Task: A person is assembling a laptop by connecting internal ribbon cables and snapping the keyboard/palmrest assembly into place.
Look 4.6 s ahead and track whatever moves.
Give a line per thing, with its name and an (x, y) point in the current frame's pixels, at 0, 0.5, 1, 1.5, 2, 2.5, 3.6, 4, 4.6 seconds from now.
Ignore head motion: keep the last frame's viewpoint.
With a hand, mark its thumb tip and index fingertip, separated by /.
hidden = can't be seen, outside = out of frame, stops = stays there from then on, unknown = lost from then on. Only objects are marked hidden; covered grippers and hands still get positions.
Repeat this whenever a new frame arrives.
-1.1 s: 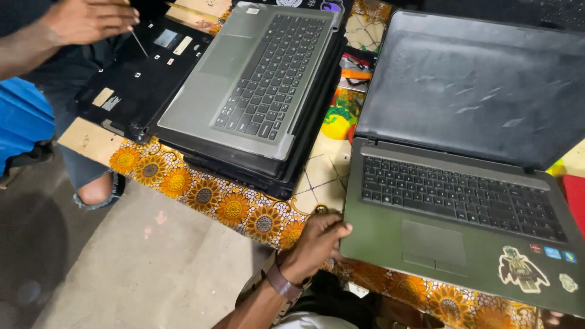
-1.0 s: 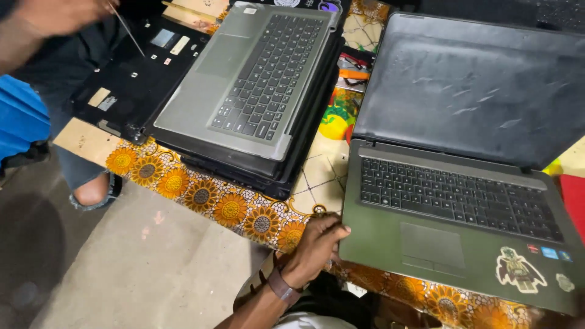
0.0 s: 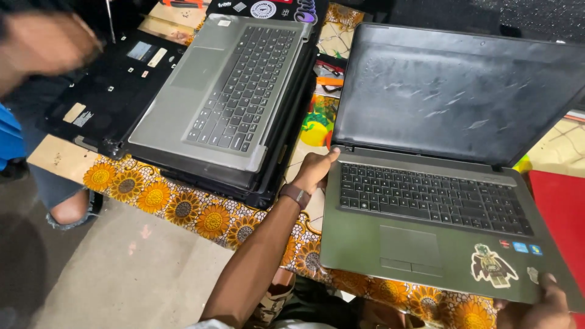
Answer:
large gray-green laptop with stickers: (434, 174) (434, 174) (438, 175) (440, 192) (435, 196) (435, 194) (435, 194) (427, 205) (414, 227)
left hand: (339, 148)/(321, 164) (347, 147)/(336, 168) (354, 152)/(337, 166) (381, 180)/(380, 156) outside/(503, 309) (453, 303)/(523, 316) outside/(484, 323) outside/(467, 310) (444, 290)/(449, 265)
right hand: (548, 275)/(532, 275) (547, 276)/(535, 267) (550, 272)/(540, 263) (513, 309)/(496, 293) outside/(486, 309) (554, 249)/(516, 253) outside (580, 177)/outside (551, 229)/(575, 216)

